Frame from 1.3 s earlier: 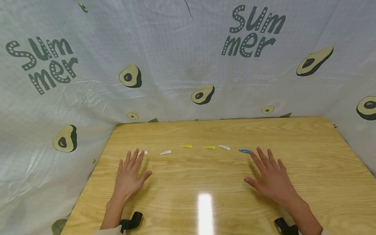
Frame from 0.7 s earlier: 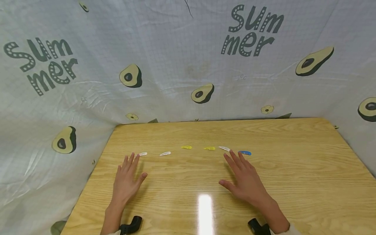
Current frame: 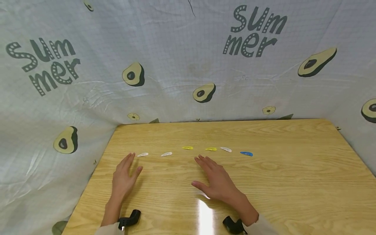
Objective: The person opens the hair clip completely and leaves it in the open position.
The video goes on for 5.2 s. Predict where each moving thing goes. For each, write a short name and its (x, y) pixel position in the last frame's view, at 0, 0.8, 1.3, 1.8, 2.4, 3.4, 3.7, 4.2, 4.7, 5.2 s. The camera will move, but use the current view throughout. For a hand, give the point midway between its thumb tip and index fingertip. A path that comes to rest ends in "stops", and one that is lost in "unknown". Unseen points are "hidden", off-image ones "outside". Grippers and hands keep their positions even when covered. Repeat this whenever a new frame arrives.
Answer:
white snap hair clip: (143, 155) (143, 155) (143, 155) (144, 154) (144, 154) (148, 159) (150, 158) (154, 162) (160, 164) (166, 164)
left hand: (136, 160) (136, 156) (137, 155) (139, 154) (138, 156) (143, 160) (145, 159) (149, 163) (155, 164) (161, 165)
right hand: (191, 170) (171, 167) (161, 164) (155, 161) (149, 159) (145, 160) (146, 159) (152, 162) (159, 164) (165, 164)

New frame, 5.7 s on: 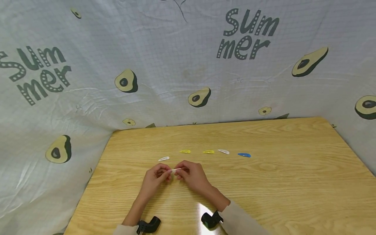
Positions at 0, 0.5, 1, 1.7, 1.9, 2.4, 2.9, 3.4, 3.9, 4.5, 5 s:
white snap hair clip: (175, 170) (185, 172) (196, 174) (207, 174) stops
left hand: (169, 171) (178, 173) (189, 174) (200, 174) (201, 175) (203, 176) (201, 177) (201, 179) (201, 179) (202, 176) (202, 176)
right hand: (173, 170) (182, 173) (193, 174) (204, 174) (206, 175) stops

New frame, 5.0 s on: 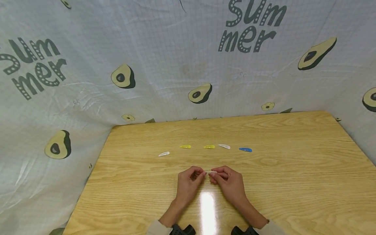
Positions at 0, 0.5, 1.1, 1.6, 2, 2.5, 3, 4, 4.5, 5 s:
white snap hair clip: (211, 172) (210, 171) (210, 171) (209, 170) (208, 168) (197, 166) (184, 166) (161, 169) (153, 168) (146, 164)
left hand: (203, 173) (203, 173) (204, 175) (203, 173) (201, 169) (192, 166) (178, 167) (153, 171) (145, 169) (139, 165)
right hand: (209, 172) (209, 172) (210, 172) (210, 172) (209, 171) (199, 169) (186, 168) (163, 170) (154, 169) (148, 165)

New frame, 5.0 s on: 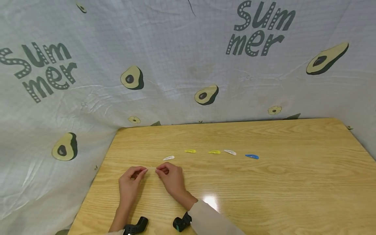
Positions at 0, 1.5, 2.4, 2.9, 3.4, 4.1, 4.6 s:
left hand: (144, 169) (144, 162) (143, 162) (141, 161) (155, 159) (164, 158) (164, 158)
right hand: (153, 169) (153, 163) (153, 163) (153, 163) (166, 155) (168, 156) (168, 159)

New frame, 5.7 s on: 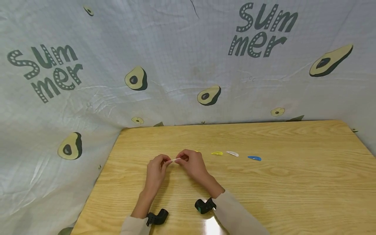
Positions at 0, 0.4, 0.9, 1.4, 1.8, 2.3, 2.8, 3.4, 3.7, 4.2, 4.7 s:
white snap hair clip: (174, 160) (177, 166) (188, 175) (202, 180) (212, 183) (215, 185) stops
left hand: (169, 161) (173, 165) (184, 173) (196, 180) (204, 182) (208, 186) stops
right hand: (173, 160) (176, 165) (187, 176) (200, 181) (211, 183) (215, 185) stops

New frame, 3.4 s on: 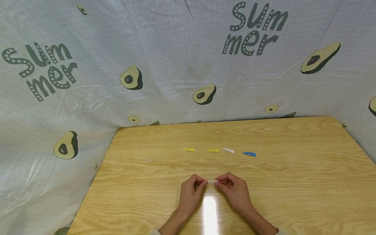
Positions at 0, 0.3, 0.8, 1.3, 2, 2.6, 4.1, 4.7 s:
white snap hair clip: (212, 181) (212, 181) (212, 181) (212, 180) (211, 180) (209, 178) (178, 162) (172, 159)
left hand: (204, 182) (204, 183) (204, 182) (205, 183) (204, 182) (203, 178) (170, 162) (165, 160)
right hand: (212, 181) (212, 182) (212, 181) (212, 180) (213, 181) (211, 179) (179, 162) (173, 158)

